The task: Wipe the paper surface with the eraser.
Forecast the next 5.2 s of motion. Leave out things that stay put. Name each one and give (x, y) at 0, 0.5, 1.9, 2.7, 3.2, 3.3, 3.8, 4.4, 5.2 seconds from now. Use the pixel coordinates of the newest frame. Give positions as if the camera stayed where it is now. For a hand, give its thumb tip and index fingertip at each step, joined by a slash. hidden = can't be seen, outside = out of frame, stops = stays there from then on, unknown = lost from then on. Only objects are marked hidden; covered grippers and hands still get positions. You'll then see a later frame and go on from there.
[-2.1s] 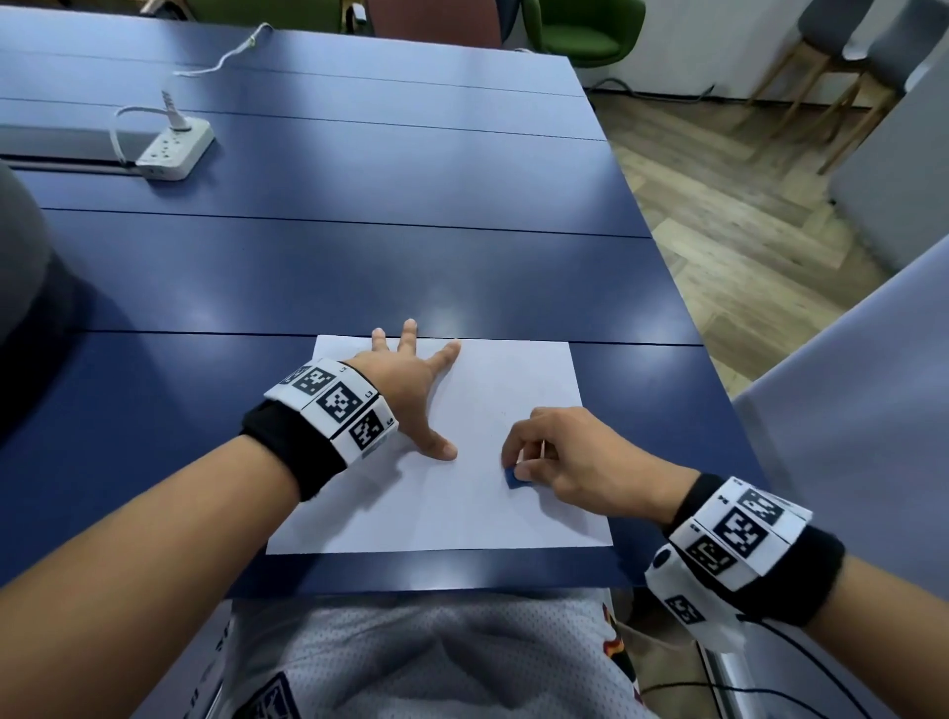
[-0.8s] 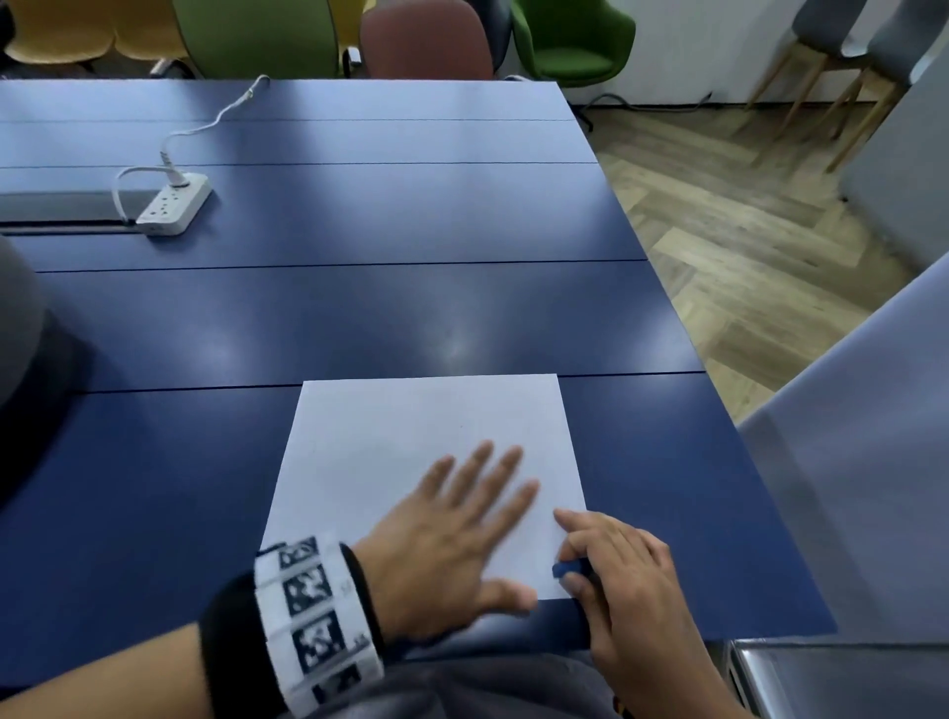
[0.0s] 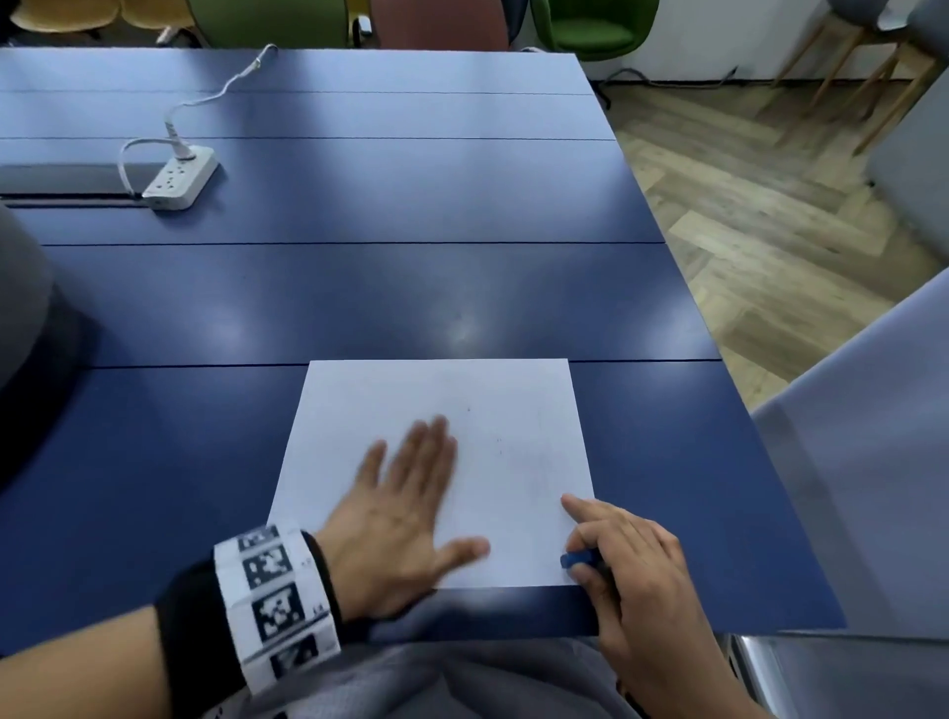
small blue eraser: (578, 559) (576, 555) (520, 385) (516, 380) (522, 412) (521, 392) (531, 398) (539, 390) (555, 431)
left hand: (496, 534)/(455, 438) (538, 508)/(510, 414) (476, 497)/(490, 369) stops
right hand: (584, 571)/(570, 565) (578, 568)/(567, 558) (519, 382)/(522, 379) (516, 376)/(512, 378) (527, 407)/(515, 408) (526, 389)/(515, 390) (538, 393)/(526, 394) (547, 385)/(537, 388) (563, 426)/(551, 431)

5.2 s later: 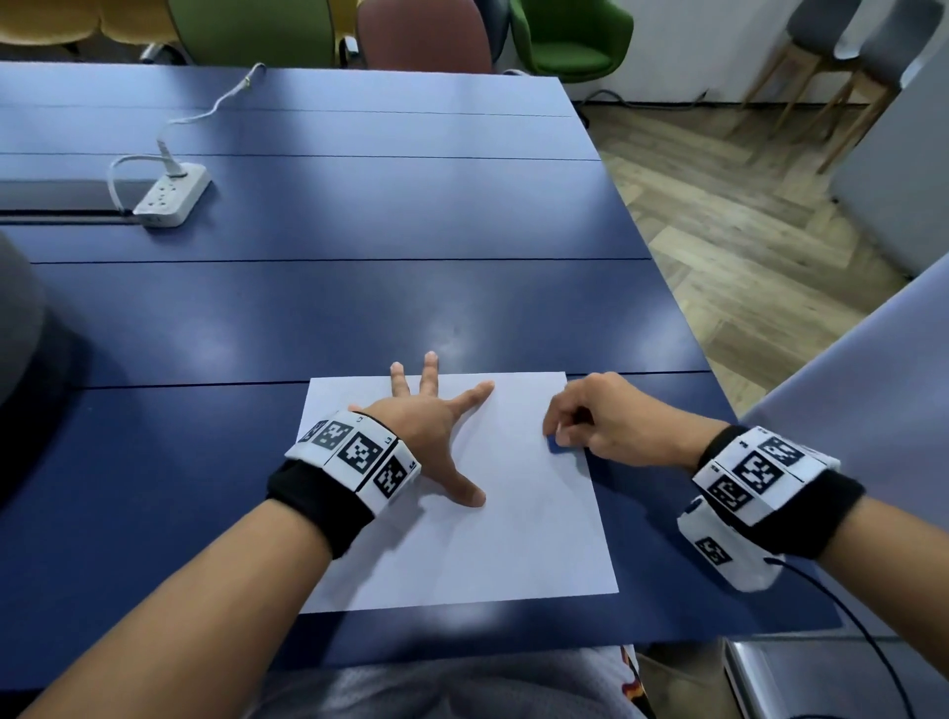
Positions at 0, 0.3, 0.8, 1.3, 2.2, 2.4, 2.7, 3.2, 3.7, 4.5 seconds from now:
small blue eraser: (556, 443) (552, 428) (560, 440) (560, 423) (546, 434) (546, 480) (542, 493) (540, 449) (545, 508) (538, 463)
left hand: (480, 512)/(488, 384) (480, 512)/(488, 384) (480, 511)/(488, 383) (484, 514)/(519, 404) (500, 530)/(533, 403) stops
right hand: (564, 439)/(552, 443) (561, 423)/(549, 427) (569, 434)/(556, 438) (565, 417)/(560, 419) (555, 430)/(544, 433) (554, 472)/(539, 475) (548, 488)/(538, 490) (553, 446)/(535, 447) (554, 501)/(534, 505) (547, 458)/(527, 463)

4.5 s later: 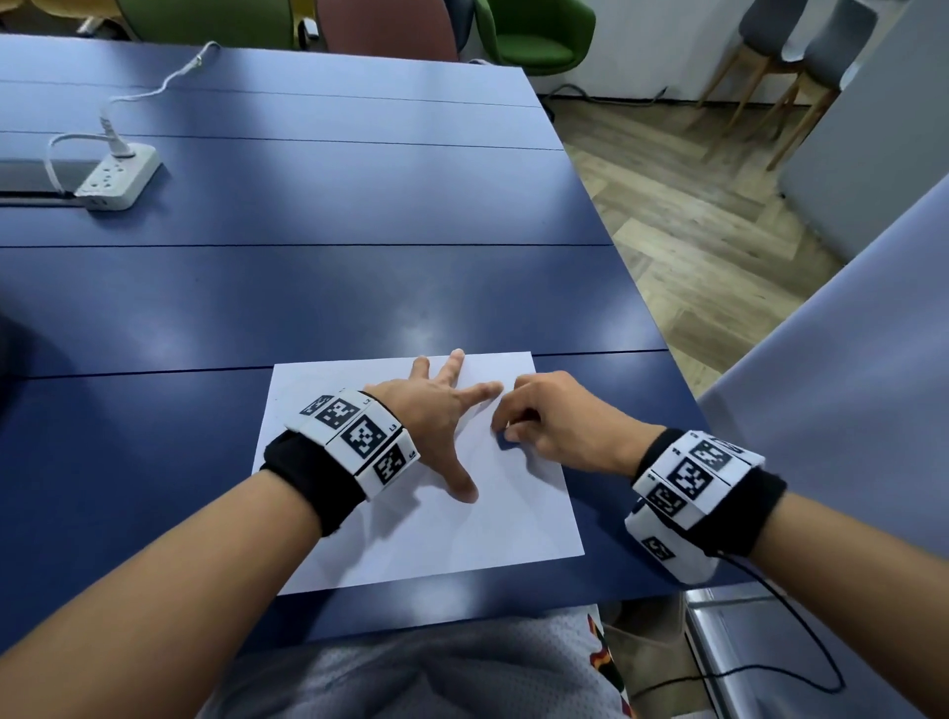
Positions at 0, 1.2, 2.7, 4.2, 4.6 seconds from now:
small blue eraser: (506, 439) (528, 477) (538, 468) (523, 485) (512, 505)
right hand: (515, 434)/(496, 439) (532, 471)/(527, 473) (549, 461)/(535, 465) (527, 482)/(518, 479) (513, 505)/(507, 502)

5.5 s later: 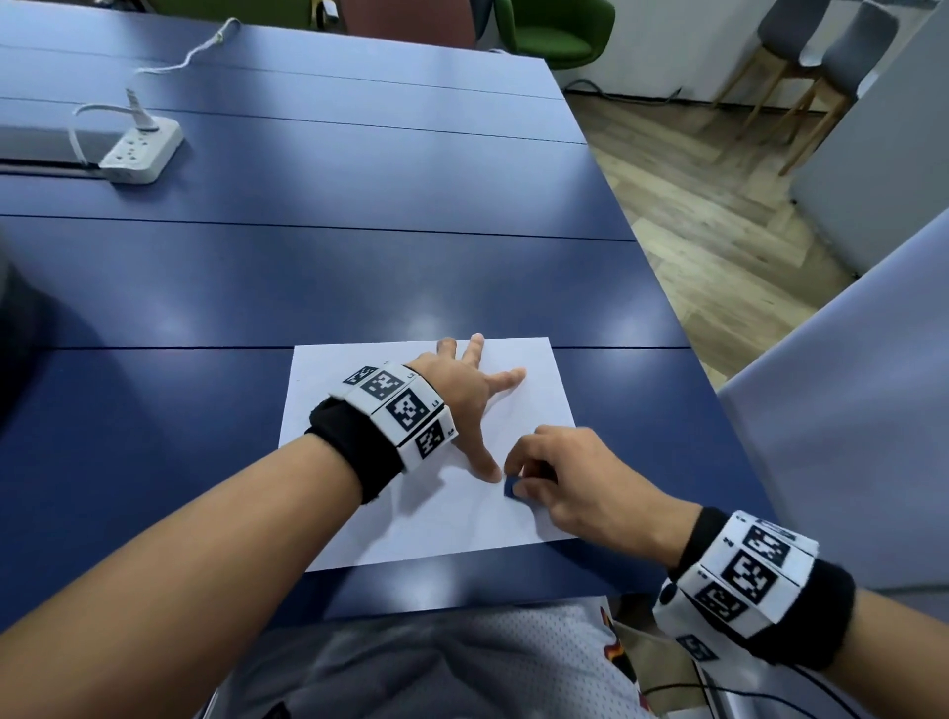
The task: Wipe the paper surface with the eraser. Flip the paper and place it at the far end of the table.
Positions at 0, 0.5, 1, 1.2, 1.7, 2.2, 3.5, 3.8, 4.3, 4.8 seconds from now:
white sheet of paper: (433, 448) (433, 448) (433, 448) (433, 448) (433, 448) (433, 448) (452, 433) (433, 400) (405, 283) (393, 283)
small blue eraser: (512, 486) (523, 451) (503, 488) (509, 487) (454, 492) (467, 482) (624, 387) stops
left hand: (499, 479)/(525, 364) (497, 479)/(524, 364) (484, 469)/(515, 349) (402, 511)/(471, 383) (371, 536)/(457, 405) (370, 536)/(455, 403) (371, 436)/(369, 303) (283, 330)/(266, 361) (189, 270)/(189, 285) (194, 286)/(191, 306)
right hand: (514, 480)/(505, 475) (525, 448)/(522, 444) (505, 479)/(511, 480) (512, 480)/(516, 484) (458, 485)/(463, 489) (471, 480)/(471, 481) (564, 342)/(568, 338) (568, 324)/(573, 310) (583, 244)/(616, 178) (575, 274)/(608, 226)

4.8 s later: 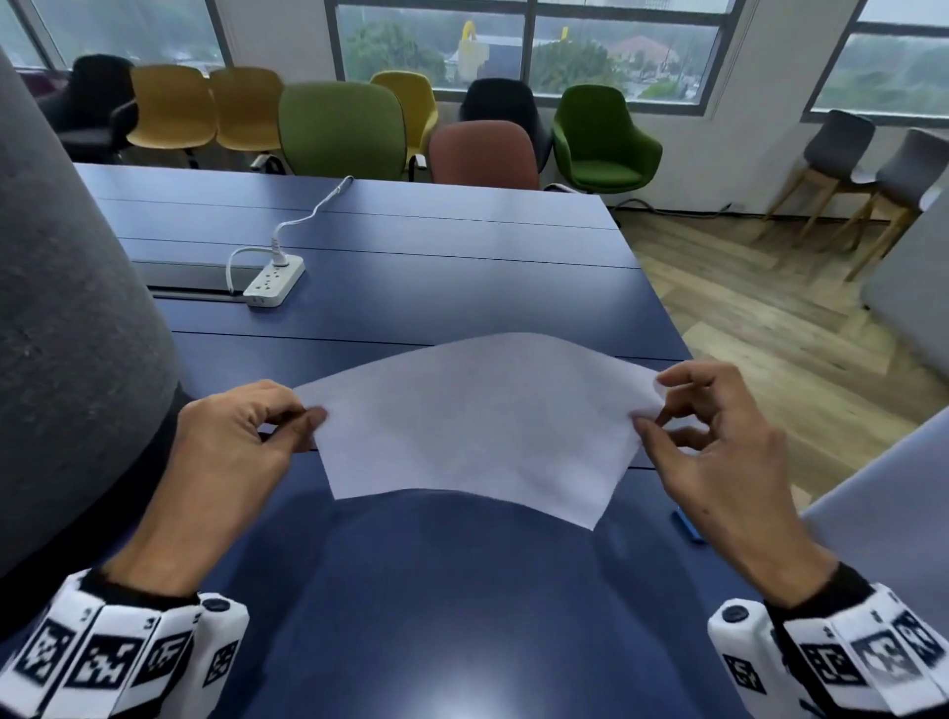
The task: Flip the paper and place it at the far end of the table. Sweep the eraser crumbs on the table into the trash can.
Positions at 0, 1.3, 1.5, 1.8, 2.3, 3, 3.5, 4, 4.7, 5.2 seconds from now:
white sheet of paper: (477, 420) (518, 390) (517, 393) (527, 398) stops
small blue eraser: (688, 525) (599, 399) (594, 398) (602, 405) stops
left hand: (321, 413)/(318, 431) (432, 342)/(432, 350) (427, 350)/(425, 358) (394, 374)/(374, 389) (376, 540)/(337, 467) (525, 610)/(494, 512) (632, 619)/(568, 517) (330, 570)/(244, 532) (379, 578)/(290, 552) (572, 614)/(498, 526)
right hand: (635, 417)/(665, 383) (606, 404)/(604, 404) (604, 404)/(600, 404) (592, 412)/(600, 405) (651, 551)/(654, 545) (681, 598)/(675, 595) (755, 604)/(712, 597) (779, 604)/(725, 606) (800, 621)/(721, 606) (776, 609)/(721, 615)

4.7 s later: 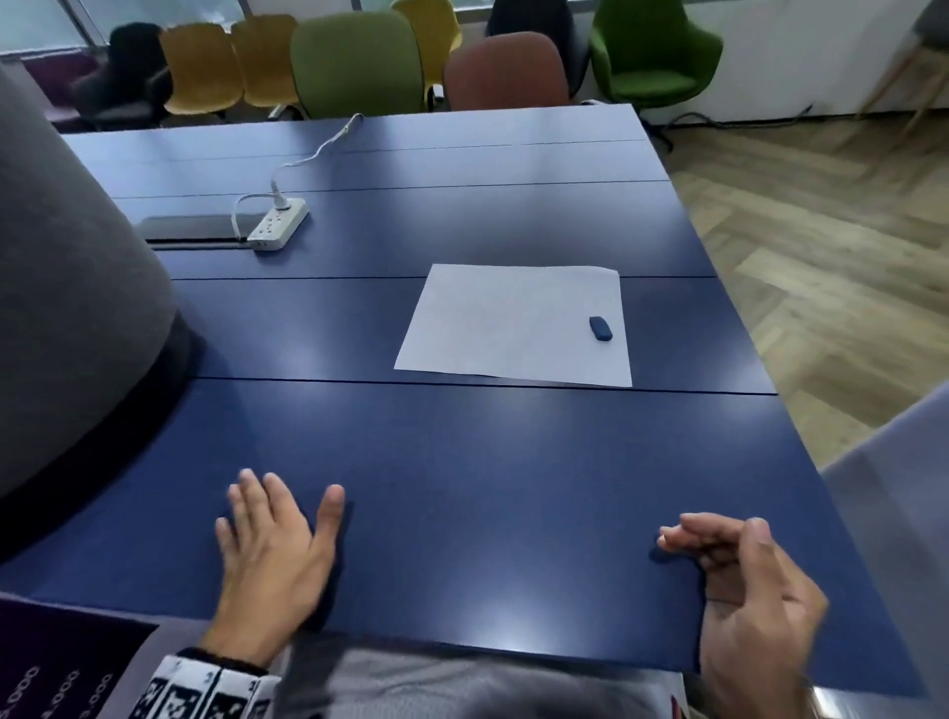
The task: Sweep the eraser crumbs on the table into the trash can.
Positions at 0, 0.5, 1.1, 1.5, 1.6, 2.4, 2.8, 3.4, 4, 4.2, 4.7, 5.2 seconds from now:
left hand: (345, 491)/(276, 470) (509, 521)/(462, 444) (665, 547)/(615, 459) (650, 521)/(611, 425) (688, 519)/(659, 442) (436, 415)/(448, 373) (449, 423)/(466, 375) (530, 449)/(527, 392) (582, 471)/(555, 406) (605, 471)/(575, 404) (701, 541)/(668, 441) (688, 428)/(677, 383)
right hand: (765, 533)/(688, 520) (753, 525)/(689, 530) (759, 534)/(686, 527) (761, 528)/(685, 522) (768, 528)/(693, 529) (584, 532)/(630, 498) (432, 584)/(479, 530) (544, 617)/(582, 545) (634, 566)/(670, 523) (550, 576)/(587, 524) (789, 570)/(812, 488) (669, 632)/(694, 575)

